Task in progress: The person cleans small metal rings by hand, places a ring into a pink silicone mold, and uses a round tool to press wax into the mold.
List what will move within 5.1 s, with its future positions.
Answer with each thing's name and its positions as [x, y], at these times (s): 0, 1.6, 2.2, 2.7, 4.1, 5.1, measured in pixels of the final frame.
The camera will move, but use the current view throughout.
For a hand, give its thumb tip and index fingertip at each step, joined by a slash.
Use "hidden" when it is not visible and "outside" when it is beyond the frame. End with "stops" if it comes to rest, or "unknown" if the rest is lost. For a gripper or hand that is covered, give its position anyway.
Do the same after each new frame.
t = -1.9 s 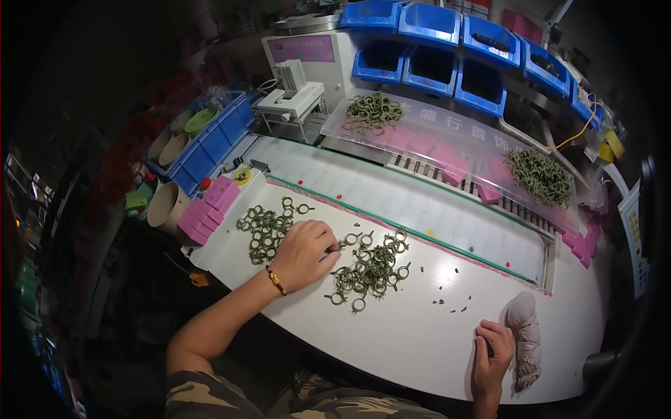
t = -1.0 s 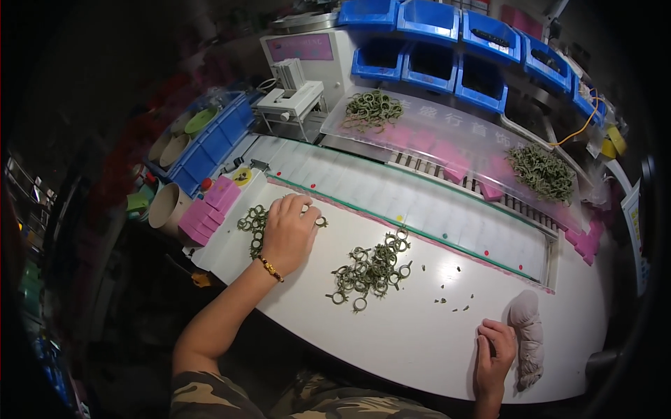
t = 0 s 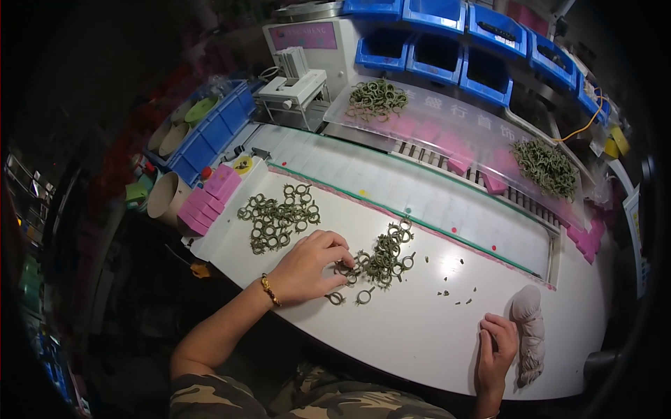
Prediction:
cluster of green wax rings: [377, 262] [384, 260] [384, 260] [385, 257] [391, 256] [397, 257]
left hand: [342, 281]/[348, 268] [312, 277]/[321, 268] [333, 294]/[341, 288] [360, 282]/[361, 258] [363, 283]/[359, 277] [370, 271]/[373, 262]

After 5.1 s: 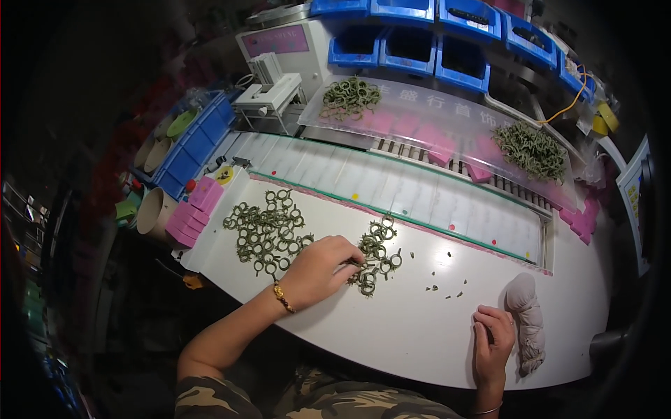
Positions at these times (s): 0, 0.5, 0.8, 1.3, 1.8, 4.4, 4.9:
cluster of green wax rings: [376, 255] [375, 252] [375, 252] [375, 252] [375, 252] [376, 235] [381, 231]
left hand: [354, 270]/[357, 261] [308, 248]/[305, 236] [351, 291]/[347, 280] [350, 282]/[345, 265] [349, 293]/[350, 287] [365, 255]/[362, 242] [347, 241]/[346, 228]

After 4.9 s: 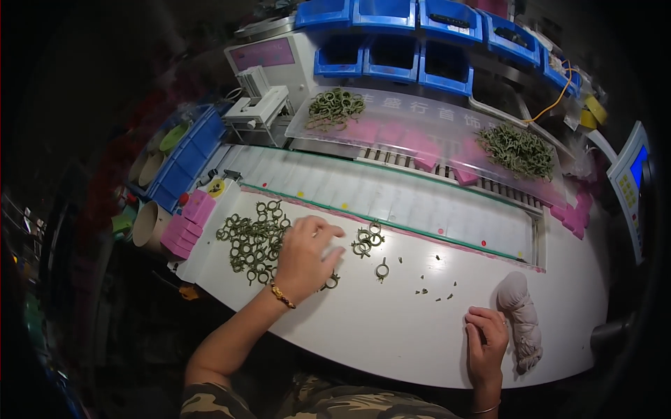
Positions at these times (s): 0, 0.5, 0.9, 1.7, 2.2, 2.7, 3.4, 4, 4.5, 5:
pile of green wax rings: [257, 243] [257, 243] [257, 243] [257, 243] [271, 248] [268, 241] [250, 247] [251, 243] [243, 236] [249, 227]
cluster of green wax rings: [367, 240] [367, 240] [363, 241] [321, 255] hidden hidden hidden hidden hidden hidden
left hand: [336, 248]/[335, 236] [348, 253]/[341, 243] [366, 259]/[361, 242] [330, 271]/[321, 236] [266, 264]/[235, 224] [278, 222]/[266, 197] [261, 260]/[250, 228] [274, 267]/[237, 219] [255, 248]/[234, 216] [338, 261]/[335, 219]

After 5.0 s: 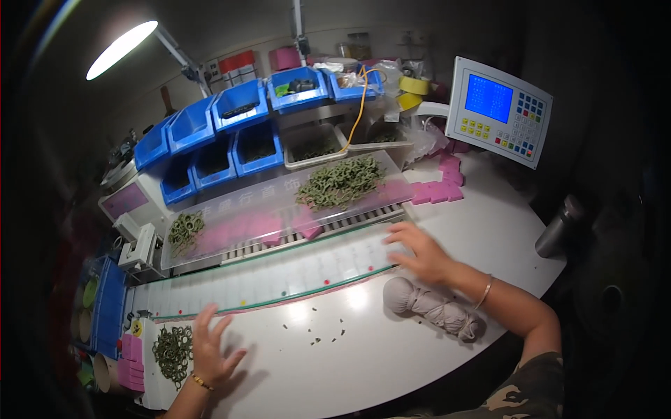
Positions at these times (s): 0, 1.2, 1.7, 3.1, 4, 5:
row of pink silicone molds: [437, 190] [448, 194] [449, 195] [322, 317] stops
left hand: [245, 347]/[225, 317] [446, 210]/[439, 190] [448, 212]/[449, 194] [324, 294]/[314, 264] [291, 224]/[288, 205] [219, 239]/[202, 228]
right hand: [391, 261]/[388, 244] [435, 172]/[444, 152] [451, 173]/[459, 164] [407, 264]/[413, 242] [392, 201]/[397, 183] [418, 301]/[409, 261]

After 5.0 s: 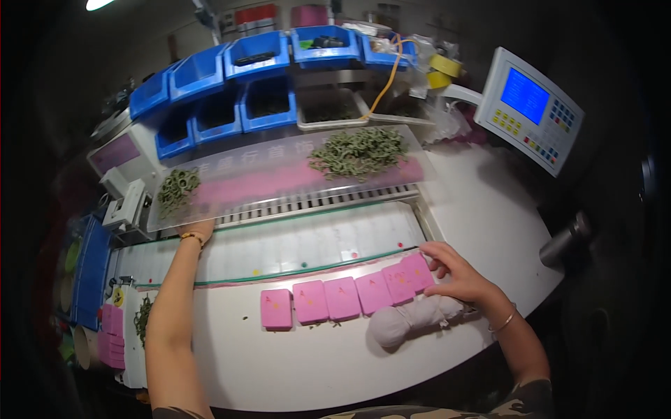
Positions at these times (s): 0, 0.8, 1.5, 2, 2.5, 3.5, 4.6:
pink silicone mold: [418, 272] [352, 301] [338, 301] [296, 306] [315, 336] [324, 339] [327, 359]
left hand: [218, 200]/[201, 186] [339, 301]/[351, 276] [338, 324]/[329, 271] [269, 274]/[294, 279] [302, 287]/[311, 307] [330, 311]/[336, 311] [342, 323]/[345, 327]
right hand: [427, 293]/[423, 249] [359, 327]/[360, 272] [346, 302]/[349, 272] [314, 347]/[309, 326] [325, 324]/[325, 315] [345, 317]/[346, 312] [343, 315]/[341, 308]

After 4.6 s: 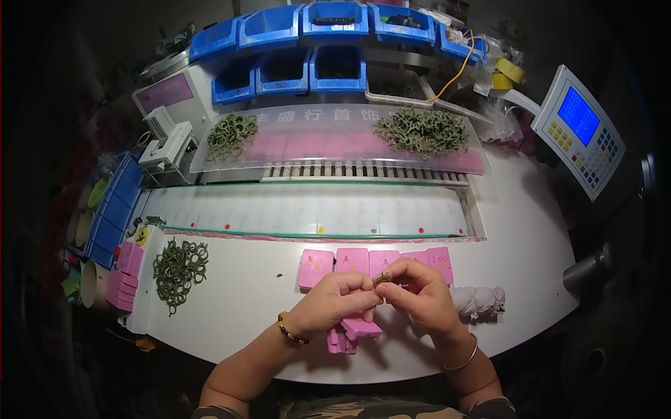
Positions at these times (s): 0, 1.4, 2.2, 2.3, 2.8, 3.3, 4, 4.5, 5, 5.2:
grey cloth powder bag: [472, 303] [442, 313] [398, 328] [406, 327] [437, 305] [510, 285] stops
pink silicone mold: [352, 331] [286, 304] [361, 321] [352, 313] [312, 267] [361, 287] [373, 272] [261, 194] stops
pink silicone mold: [439, 264] [439, 264] [439, 264] [439, 264] [439, 264] [439, 264] [439, 264] [439, 264] [448, 265] [418, 277]
left hand: [376, 295]/[378, 301] [279, 252]/[302, 251] [351, 260]/[373, 243] [345, 267]/[364, 255] [280, 233]/[302, 228] [354, 266]/[347, 267] [371, 283]/[360, 260] [274, 203]/[259, 195] [372, 256]/[364, 222] [398, 283]/[406, 256]
right hand: [380, 286]/[379, 279] [451, 319]/[437, 291] [408, 330]/[389, 306] [413, 332]/[389, 309] [441, 313]/[421, 292] [429, 288]/[434, 249] [380, 282]/[388, 262] [450, 282]/[465, 230] [439, 287]/[445, 235] [418, 302]/[432, 241]

